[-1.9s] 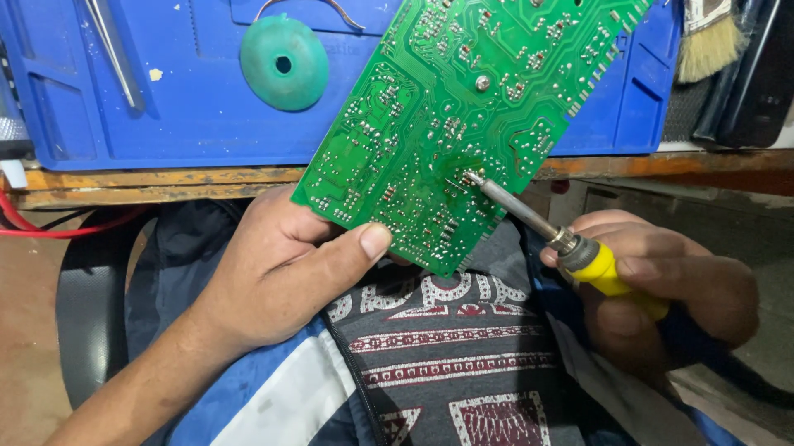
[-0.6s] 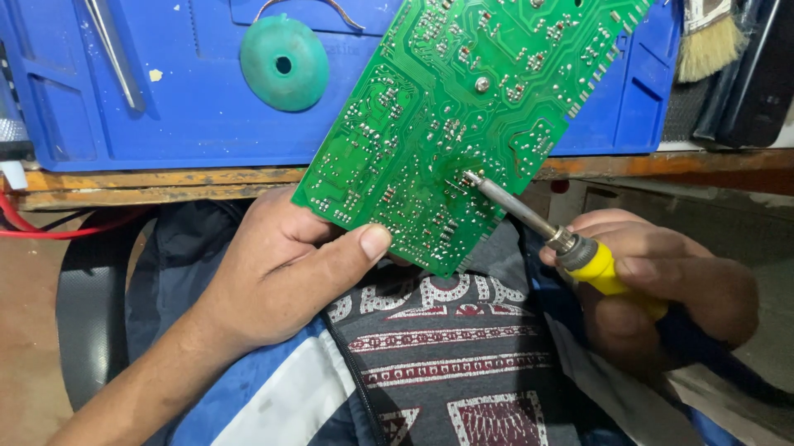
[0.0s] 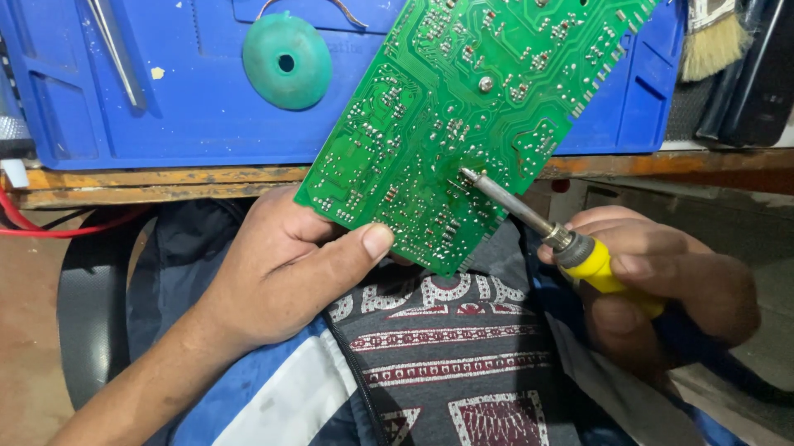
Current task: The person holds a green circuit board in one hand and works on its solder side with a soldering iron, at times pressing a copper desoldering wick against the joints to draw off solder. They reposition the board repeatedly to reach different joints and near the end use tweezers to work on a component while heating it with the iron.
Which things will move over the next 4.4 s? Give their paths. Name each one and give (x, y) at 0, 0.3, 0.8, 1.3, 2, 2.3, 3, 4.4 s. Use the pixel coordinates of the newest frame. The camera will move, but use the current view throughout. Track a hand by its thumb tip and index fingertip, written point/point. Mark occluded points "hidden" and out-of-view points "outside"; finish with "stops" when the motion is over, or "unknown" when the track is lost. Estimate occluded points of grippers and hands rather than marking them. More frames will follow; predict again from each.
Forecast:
yellow-handled soldering iron: (583, 256) (582, 256) (582, 257) (586, 258) (583, 259) (587, 259) (594, 255) (599, 251)
left hand: (385, 233)/(404, 242) (385, 233)/(412, 237) (385, 233)/(408, 240) (385, 232)/(410, 234) (385, 232)/(405, 237) (386, 231)/(410, 238) (385, 232)/(376, 255) (384, 231)/(360, 259)
right hand: (611, 308)/(631, 264) (605, 304)/(627, 258) (606, 304)/(626, 261) (606, 303)/(632, 261) (605, 309)/(626, 263) (615, 293)/(599, 257) (623, 304)/(641, 262) (624, 290)/(641, 253)

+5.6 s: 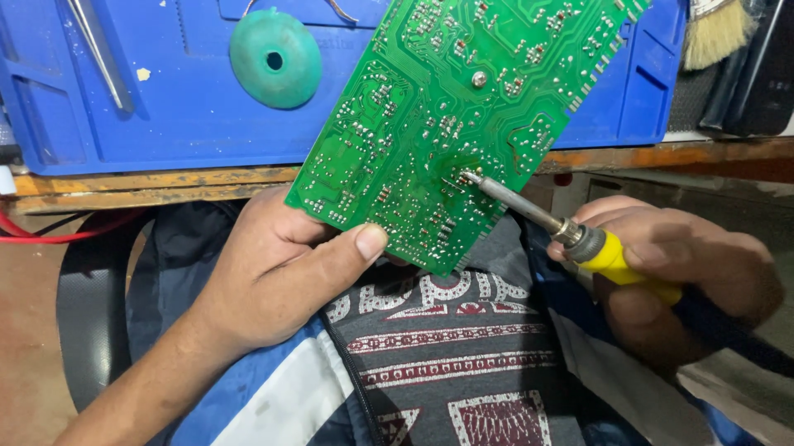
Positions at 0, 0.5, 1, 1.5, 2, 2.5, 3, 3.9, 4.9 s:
left hand: (377, 233)/(362, 258) (378, 234)/(364, 258) (380, 232)/(365, 258) (378, 232)/(379, 254) (379, 232)/(374, 254) (378, 230)/(374, 251) (379, 231)/(364, 259) (378, 231)/(376, 252) (379, 230)/(374, 254)
right hand: (634, 298)/(650, 251) (640, 263)/(580, 249) (650, 249)/(572, 252) (646, 292)/(659, 241) (654, 246)/(575, 250) (653, 239)/(571, 248) (646, 265)/(589, 246) (648, 250)/(571, 241) (622, 274)/(591, 235)

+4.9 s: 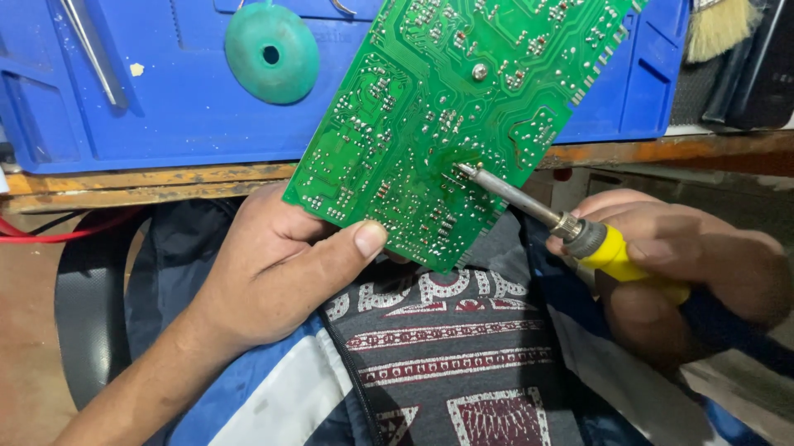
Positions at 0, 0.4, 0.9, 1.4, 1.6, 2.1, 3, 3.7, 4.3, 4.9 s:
left hand: (377, 230)/(372, 254) (374, 228)/(379, 247) (375, 232)/(365, 257) (377, 232)/(393, 244) (375, 232)/(388, 248) (376, 232)/(384, 246) (376, 233)/(378, 250) (377, 230)/(392, 242) (376, 232)/(397, 239) (377, 232)/(380, 253)
right hand: (622, 272)/(591, 233) (617, 286)/(635, 231) (624, 293)/(645, 244) (629, 296)/(649, 245) (622, 295)/(642, 245) (618, 293)/(632, 246) (618, 295)/(636, 246) (625, 294)/(644, 245) (623, 290)/(636, 245) (629, 296)/(648, 242)

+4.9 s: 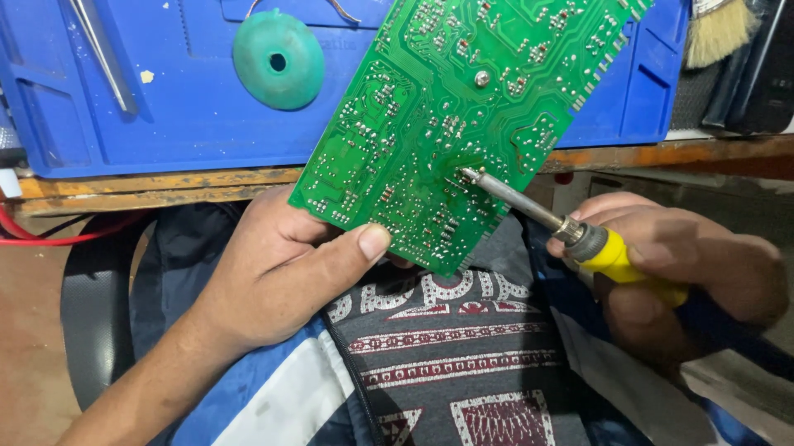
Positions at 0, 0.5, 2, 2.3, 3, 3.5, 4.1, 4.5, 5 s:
right hand: (630, 298)/(649, 244) (627, 297)/(642, 246) (631, 298)/(650, 247) (632, 296)/(660, 248) (631, 284)/(639, 249) (639, 285)/(649, 248) (635, 285)/(647, 248) (635, 291)/(649, 250) (622, 311)/(644, 267)

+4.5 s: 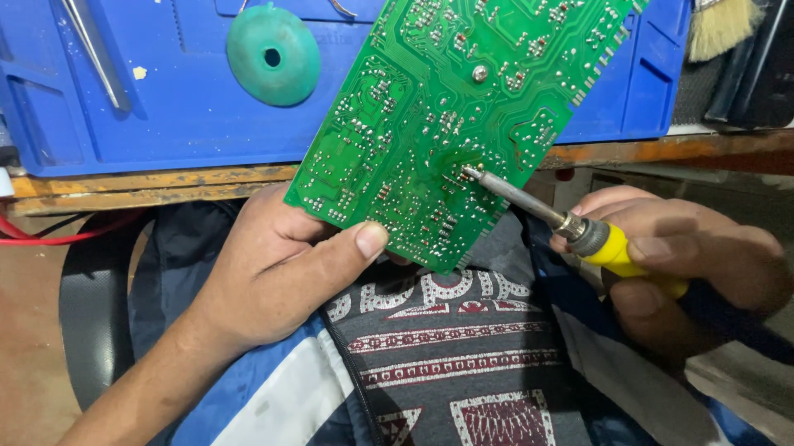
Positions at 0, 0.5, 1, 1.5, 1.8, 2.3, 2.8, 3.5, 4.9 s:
green circuit board: (465, 100) (466, 98) (465, 96) (464, 96) (464, 92) (460, 90) (458, 88) (499, 61) (499, 61)
yellow-handled soldering iron: (602, 243) (591, 258) (579, 255) (581, 259) (578, 254) (573, 255) (574, 258) (598, 225) (586, 266)
left hand: (377, 232)/(379, 252) (378, 229)/(386, 246) (379, 229)/(400, 239) (377, 227)/(379, 252) (379, 226)/(388, 244) (382, 224)/(405, 241) (385, 225)/(411, 245) (308, 284)/(302, 221) unknown
right hand: (633, 289)/(646, 248) (620, 310)/(642, 265) (600, 304)/(623, 264) (599, 314)/(625, 270) (598, 312)/(628, 266) (588, 307)/(621, 264) (590, 310)/(619, 262) (660, 180)/(622, 172) (617, 276)/(662, 308)

